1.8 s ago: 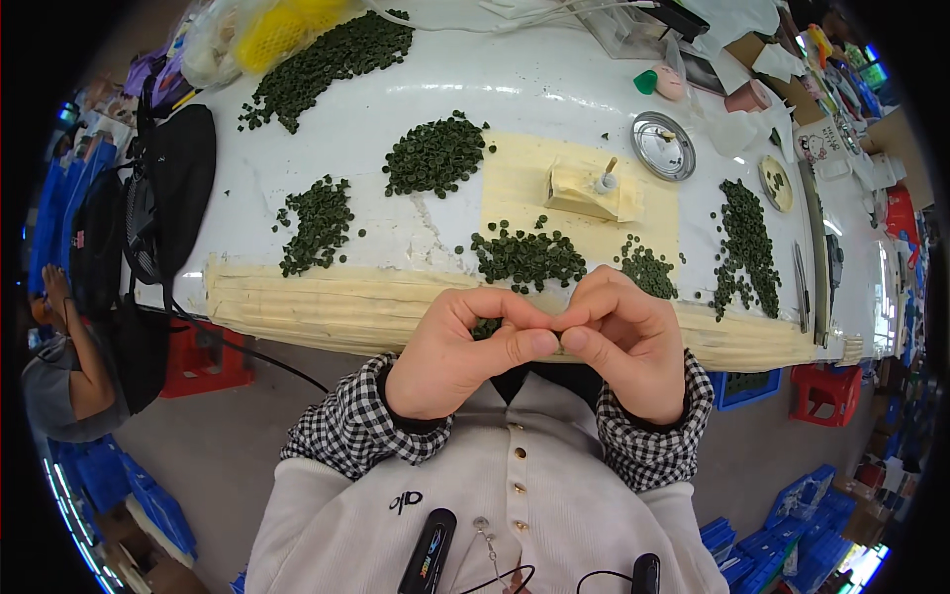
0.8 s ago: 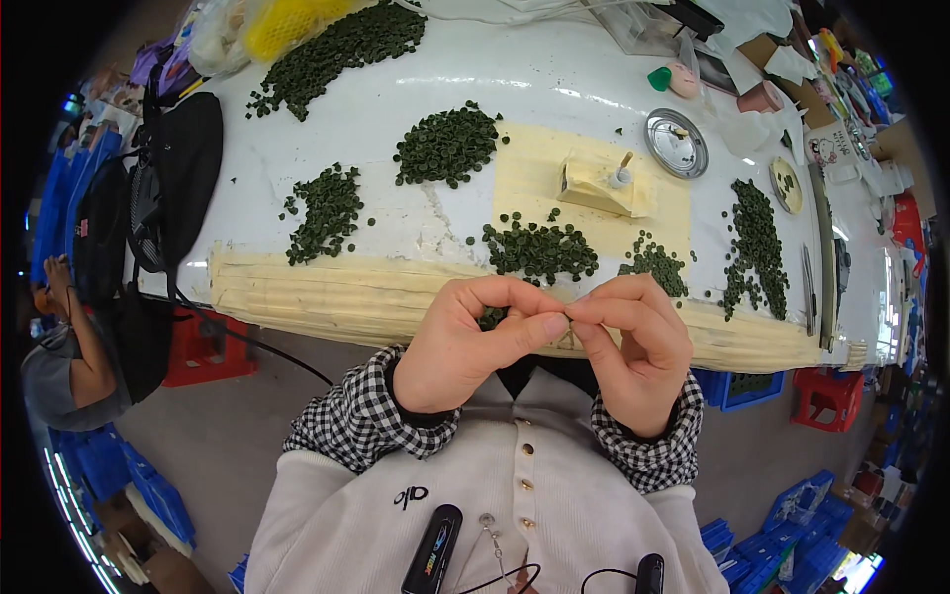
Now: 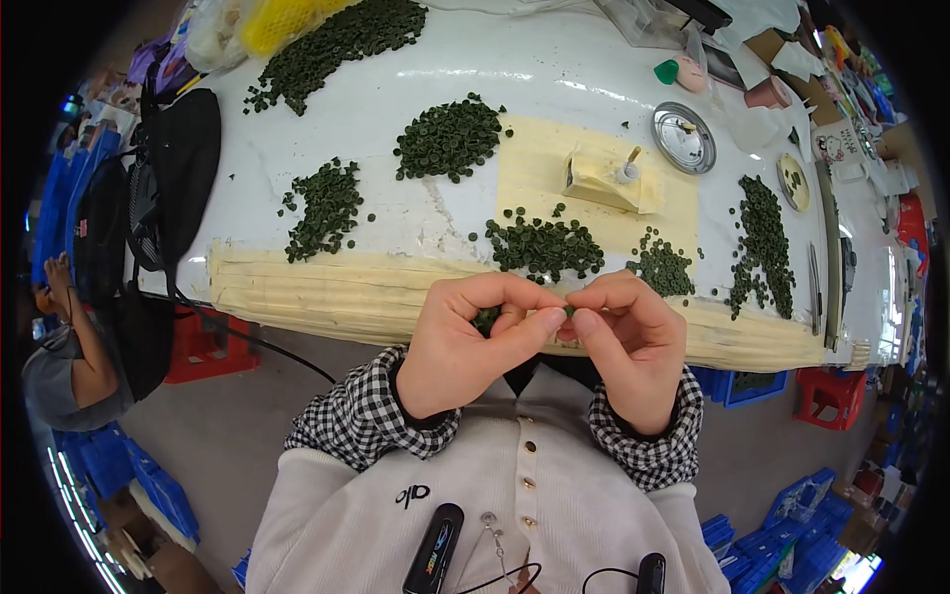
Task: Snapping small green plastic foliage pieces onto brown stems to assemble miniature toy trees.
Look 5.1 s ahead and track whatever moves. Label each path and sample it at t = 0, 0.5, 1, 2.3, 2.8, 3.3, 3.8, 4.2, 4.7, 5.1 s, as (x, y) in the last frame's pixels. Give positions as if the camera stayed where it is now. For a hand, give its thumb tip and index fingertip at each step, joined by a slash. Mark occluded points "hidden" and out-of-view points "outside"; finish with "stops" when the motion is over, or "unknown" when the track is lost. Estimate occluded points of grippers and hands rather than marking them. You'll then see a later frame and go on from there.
handful of green foliage pieces: (485, 319) (482, 316) hidden (452, 283) (464, 288) (476, 294) (513, 302) (509, 297) stops
small green foliage piece: hidden hidden hidden hidden (506, 274) (527, 289) (573, 296) (580, 287) (575, 284) (577, 292)
left hand: (548, 320)/(555, 315) (548, 316)/(553, 315) (496, 239)/(515, 266) (485, 265)/(514, 254) (479, 262)/(514, 259) (506, 290)/(535, 270) (555, 299)/(574, 282) (564, 293)/(573, 277) (560, 293)/(565, 274) (557, 297)/(567, 275)
right hand: (579, 320)/(572, 299) (573, 319)/(568, 301) (625, 286)/(621, 262) (629, 296)/(637, 292) (679, 299)/(688, 291) (668, 283)/(675, 282) (631, 295)/(619, 295) (581, 300)/(595, 297) stops

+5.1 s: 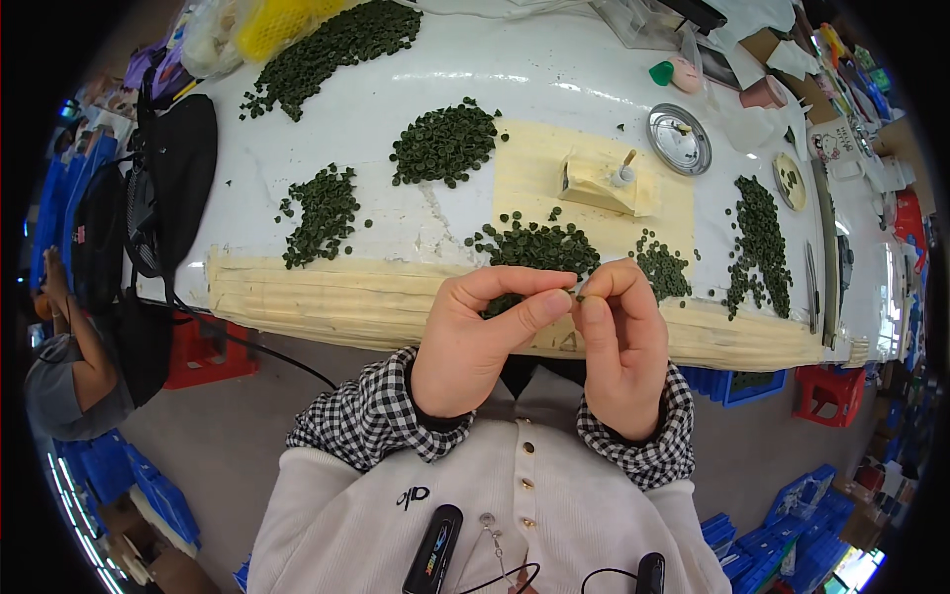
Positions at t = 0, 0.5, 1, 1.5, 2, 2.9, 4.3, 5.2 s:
handful of green foliage pieces: (502, 306) (502, 309) (506, 312) (492, 320) (501, 308) (507, 312) (487, 313) (486, 317)
small green foliage piece: (573, 296) (573, 301) (572, 310) (573, 307) (571, 304) (576, 305) (562, 311) (561, 314)
left hand: (553, 301)/(563, 279) (553, 307)/(567, 286) (546, 305)/(568, 302) (561, 326)/(567, 299) (556, 314)/(568, 291) (557, 316)/(568, 307) (546, 317)/(547, 314) (543, 323)/(545, 314)

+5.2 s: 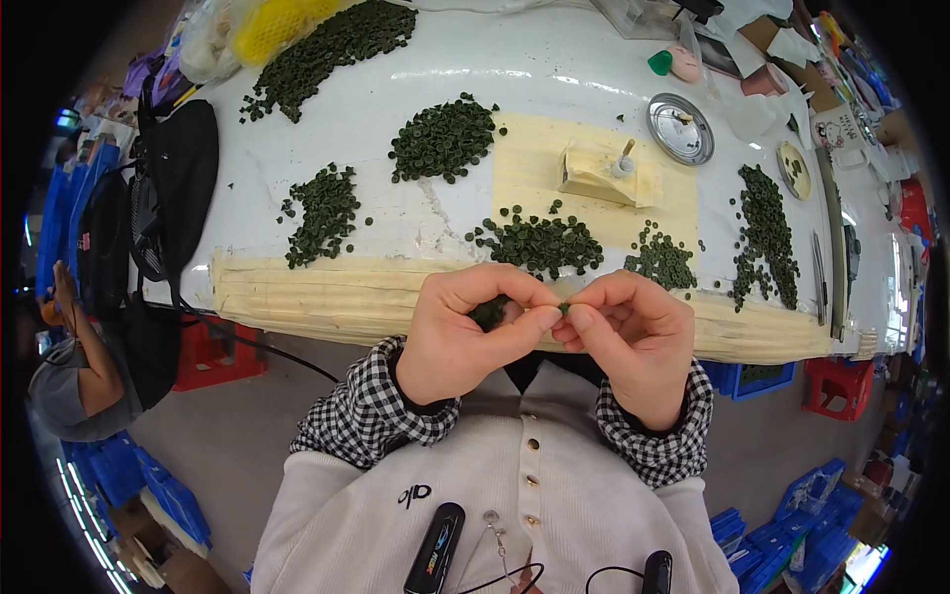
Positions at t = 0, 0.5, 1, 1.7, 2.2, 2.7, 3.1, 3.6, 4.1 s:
handful of green foliage pieces: (488, 312) (474, 305) (457, 297) (483, 320) (469, 293) (455, 264) (442, 239) (504, 276) (501, 306)
small green foliage piece: hidden hidden hidden hidden hidden (457, 246) (476, 236) (564, 280) (574, 304)
left hand: (546, 317)/(547, 308) (499, 242)/(525, 250) (455, 244)/(492, 251) (494, 265)/(531, 267) (467, 275)/(492, 278) (426, 242)/(476, 218) (453, 248)/(483, 211) (548, 285)/(560, 268) (558, 316)/(560, 295)
right hand: (580, 316)/(573, 300) (608, 285)/(603, 270) (613, 291)/(609, 267) (591, 305)/(584, 276) (602, 317)/(602, 297) (585, 330)/(592, 309) (588, 337)/(597, 315) (597, 315)/(607, 294) (591, 311)/(601, 294)

